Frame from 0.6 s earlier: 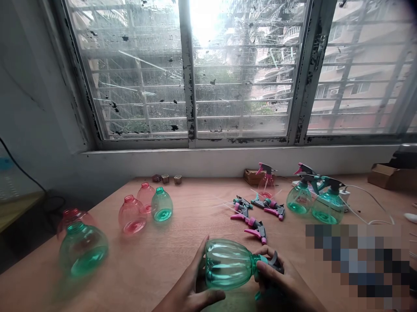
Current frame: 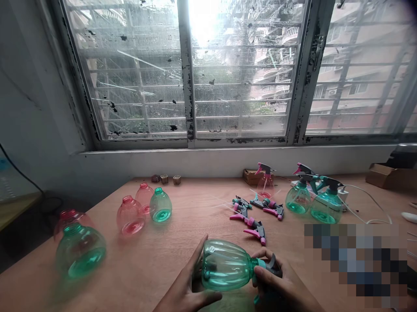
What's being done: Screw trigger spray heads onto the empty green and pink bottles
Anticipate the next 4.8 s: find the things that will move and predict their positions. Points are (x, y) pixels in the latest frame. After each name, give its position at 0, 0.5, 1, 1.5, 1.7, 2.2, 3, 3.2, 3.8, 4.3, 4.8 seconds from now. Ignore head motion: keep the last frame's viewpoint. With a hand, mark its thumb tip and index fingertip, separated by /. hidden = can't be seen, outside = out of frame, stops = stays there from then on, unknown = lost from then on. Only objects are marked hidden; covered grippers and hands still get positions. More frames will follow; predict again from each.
left hand: (222, 296)/(209, 236) (221, 279)/(213, 236) (219, 291)/(215, 244) (218, 282)/(215, 241) (218, 292)/(212, 237) (215, 293)/(206, 237) (216, 294)/(205, 237) (215, 286)/(207, 237) (215, 286)/(205, 236) stops

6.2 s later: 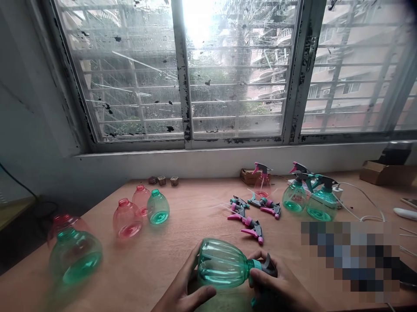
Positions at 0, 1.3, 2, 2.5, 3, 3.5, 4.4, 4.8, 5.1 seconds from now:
left hand: (212, 286)/(205, 239) (214, 290)/(202, 236) (218, 305)/(202, 238) (219, 308)/(201, 238) (214, 295)/(201, 238) (211, 289)/(202, 237) (213, 301)/(206, 242) (215, 307)/(204, 240) (214, 296)/(203, 238)

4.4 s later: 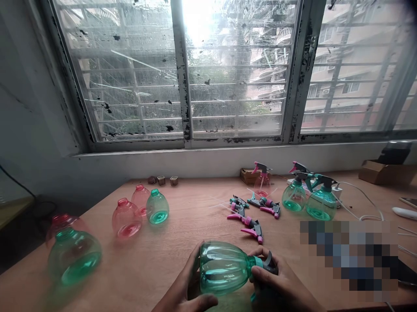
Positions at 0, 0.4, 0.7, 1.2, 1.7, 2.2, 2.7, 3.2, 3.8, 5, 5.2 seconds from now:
left hand: (213, 300)/(206, 242) (215, 307)/(203, 240) (213, 296)/(202, 238) (213, 294)/(203, 239) (212, 290)/(203, 240) (213, 294)/(200, 240) (213, 289)/(201, 236) (211, 282)/(201, 237) (211, 294)/(200, 238) (211, 287)/(203, 240) (211, 289)/(201, 237)

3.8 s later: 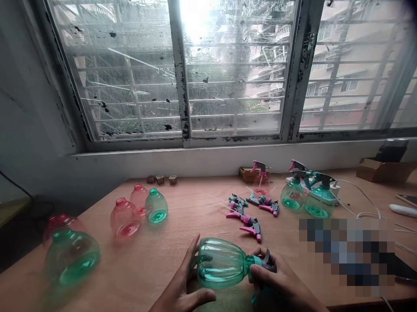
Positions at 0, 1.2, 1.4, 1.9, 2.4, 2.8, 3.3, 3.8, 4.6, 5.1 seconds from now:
left hand: (209, 292)/(199, 237) (209, 286)/(201, 238) (209, 287)/(199, 236) (211, 287)/(201, 235) (212, 288)/(200, 236) (209, 287)/(199, 238) (210, 290)/(198, 237) (208, 284)/(199, 236) (209, 287)/(199, 237) unknown

